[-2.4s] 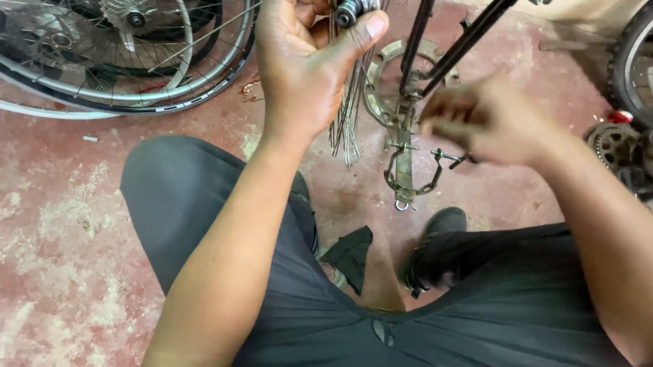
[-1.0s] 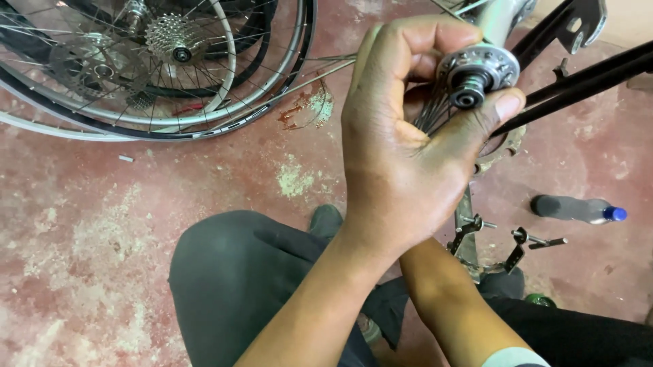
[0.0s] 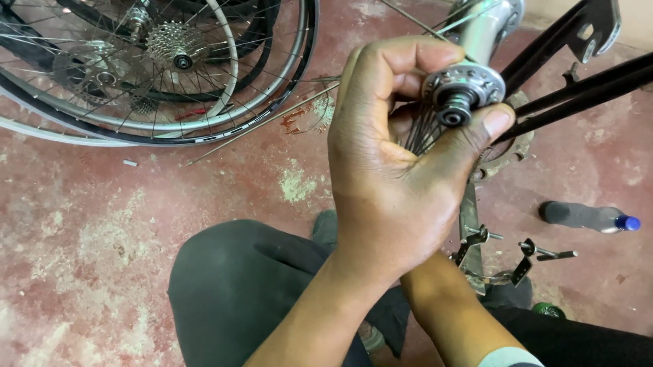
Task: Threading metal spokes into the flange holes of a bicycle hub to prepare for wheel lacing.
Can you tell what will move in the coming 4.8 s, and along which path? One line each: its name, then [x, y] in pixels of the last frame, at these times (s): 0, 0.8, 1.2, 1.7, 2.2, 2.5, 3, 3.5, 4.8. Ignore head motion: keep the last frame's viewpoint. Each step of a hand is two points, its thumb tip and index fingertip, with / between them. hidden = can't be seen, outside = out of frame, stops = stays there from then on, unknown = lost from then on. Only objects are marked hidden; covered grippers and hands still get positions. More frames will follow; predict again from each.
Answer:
silver bicycle hub with spokes: [476, 59] [444, 28] outside outside [556, 97] [562, 120] [576, 137] [584, 166] outside
bunch of loose metal spokes: hidden hidden [442, 135] outside outside outside outside outside outside
left hand: [496, 123]/[451, 67] [471, 105]/[418, 41] [426, 67]/outside [450, 99]/outside [512, 179]/[498, 77] [523, 199]/[507, 100] [531, 214]/[522, 115] [535, 236]/[538, 139] [641, 294]/outside
right hand: [387, 225]/[392, 222] [394, 174]/[398, 177] [423, 175]/[428, 170] outside outside outside outside outside outside

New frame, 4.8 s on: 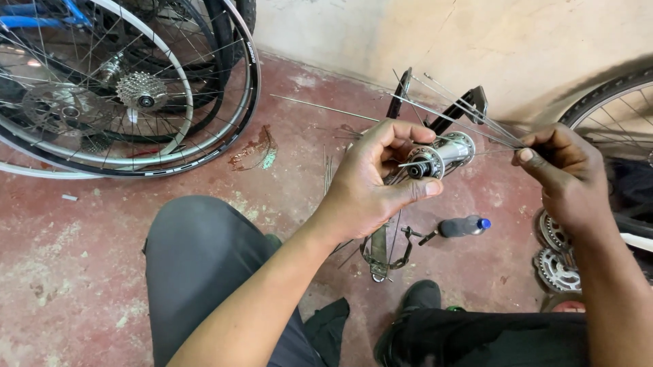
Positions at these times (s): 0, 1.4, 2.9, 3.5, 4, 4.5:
silver bicycle hub with spokes: [441, 156] [435, 154] [413, 140] [449, 158] [439, 142] [425, 126]
bunch of loose metal spokes: [482, 120] [541, 112] [539, 88] [501, 89] [507, 81] [474, 68]
single metal spoke: [469, 155] [446, 157] [430, 138] [401, 197] [389, 191] [404, 210]
left hand: [435, 193]/[430, 142] [420, 164]/[413, 160] [391, 147]/[388, 137] [432, 195]/[425, 160] [417, 180]/[412, 155] [403, 164]/[407, 154]
right hand: [522, 155]/[524, 147] [534, 140]/[529, 137] [530, 132]/[521, 141] [492, 134]/[482, 140] [491, 122]/[481, 123] [462, 102]/[449, 81]

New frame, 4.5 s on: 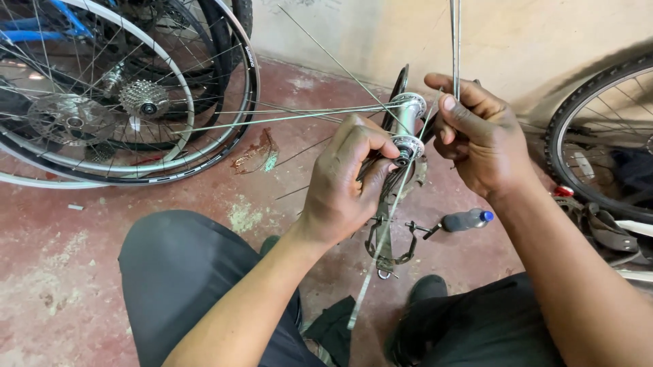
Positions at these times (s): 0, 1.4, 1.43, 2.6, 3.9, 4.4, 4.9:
silver bicycle hub with spokes: [406, 124] [368, 80] [365, 80] [373, 113] [387, 132] [388, 135] [408, 161]
bunch of loose metal spokes: [456, 66] [395, 88] [397, 85] [483, 101] [484, 105] [490, 110] [483, 92]
single metal spoke: [393, 209] [409, 181] [414, 183] [403, 202] [407, 229] [406, 235] [410, 258]
single metal spoke: hidden hidden hidden [455, 112] [457, 118] [462, 122] [458, 141]
left hand: [387, 163]/[389, 153] [350, 131]/[357, 127] [347, 130]/[354, 126] [353, 150]/[328, 142] [362, 167]/[334, 152] [364, 170]/[339, 151] [373, 190]/[340, 177]
right hand: [445, 99]/[432, 79] [406, 168]/[415, 178] [408, 167]/[415, 176] [521, 108]/[515, 104] [527, 106]/[524, 110] [532, 108]/[526, 112] [520, 98]/[514, 98]

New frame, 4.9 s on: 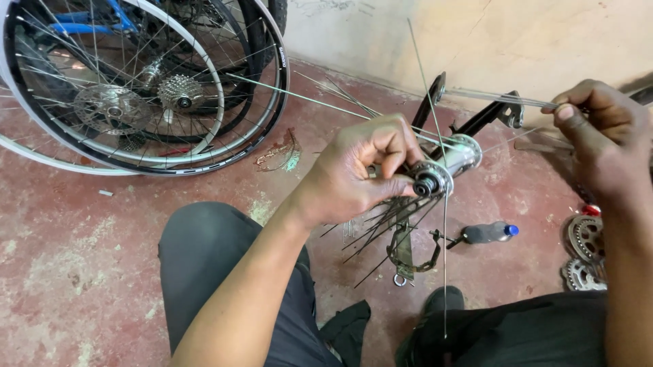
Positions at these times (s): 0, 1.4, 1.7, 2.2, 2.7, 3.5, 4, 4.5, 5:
silver bicycle hub with spokes: [449, 164] [471, 174] [472, 173] [473, 172] [458, 146] [436, 125] [410, 105] [391, 74] [378, 78]
bunch of loose metal spokes: [520, 101] [603, 98] [586, 92] [543, 86] [545, 88] [435, 107] [441, 144] [428, 144] [437, 138]
single metal spoke: [490, 149] [464, 218] [462, 209] [452, 215] [438, 226] [415, 238] [453, 224] [442, 234] [447, 226]
left hand: [410, 191]/[380, 176] [435, 201]/[414, 198] [434, 205]/[414, 205] [436, 205]/[415, 207] [419, 181]/[408, 187] [411, 175]/[394, 181] [396, 150]/[379, 162] [372, 130]/[359, 152] [362, 131]/[361, 143]
right hand: [559, 109]/[553, 109] [617, 84]/[598, 96] [585, 92]/[577, 96] [522, 103]/[517, 107] [512, 120]/[506, 133] [432, 200]/[430, 201] [452, 222]/[447, 237] [443, 230]/[433, 238] [447, 219]/[438, 233]

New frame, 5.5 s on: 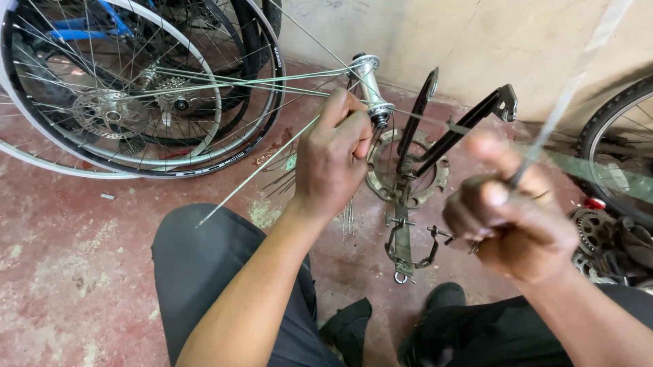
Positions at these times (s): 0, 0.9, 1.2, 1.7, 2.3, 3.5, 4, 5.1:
silver bicycle hub with spokes: [370, 88] [377, 95] [407, 122] [415, 123] [429, 144] [415, 179] [399, 187] [401, 186]
bunch of loose metal spokes: [551, 122] [623, 89] [442, 103] [458, 121] [466, 90] [410, 110] [377, 130] [386, 129]
single metal spoke: [490, 137] [443, 121] [447, 158] [420, 225] hidden hidden hidden hidden
left hand: [355, 134]/[361, 144] [356, 135]/[340, 148] [377, 162]/[372, 168] [382, 163]/[377, 170] [393, 180]/[390, 185] [391, 159]/[390, 167] [328, 84]/[219, 8] [365, 129]/[376, 123]
right hand: [494, 189]/[470, 142] [578, 93]/[579, 92] [444, 172]/[444, 166] [455, 164]/[441, 172] [438, 159]/[436, 145] [404, 180]/[405, 181] [395, 197]/[393, 198] [394, 194]/[396, 201]

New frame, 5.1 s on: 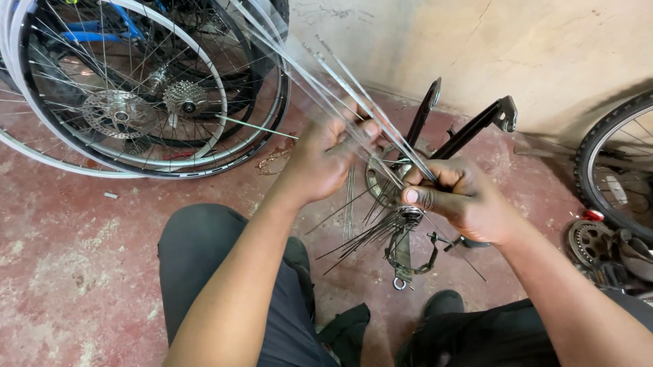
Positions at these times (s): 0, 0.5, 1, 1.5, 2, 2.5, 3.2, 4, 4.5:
silver bicycle hub with spokes: [406, 189] [411, 171] [444, 147] [485, 133] [444, 175] [431, 173] [288, 90] [341, 108] [351, 105]
bunch of loose metal spokes: [393, 133] [457, 101] [515, 84] [573, 81] [515, 97] [524, 92] [489, 90] [440, 114] [434, 132]
left hand: [373, 132]/[383, 126] [315, 98]/[303, 94] [244, 84]/[209, 84] [284, 94]/[275, 92] [432, 196]/[431, 147] [422, 181]/[416, 153] [290, 83]/[267, 79] [358, 133]/[325, 103] [363, 126]/[336, 98]
right hand: [399, 196]/[402, 202] [432, 157]/[432, 163] [476, 129]/[473, 136] [527, 112]/[526, 124] [480, 165]/[479, 169] [488, 149]/[478, 148] [489, 130]/[477, 131] [472, 159]/[451, 161] [474, 167]/[459, 167]

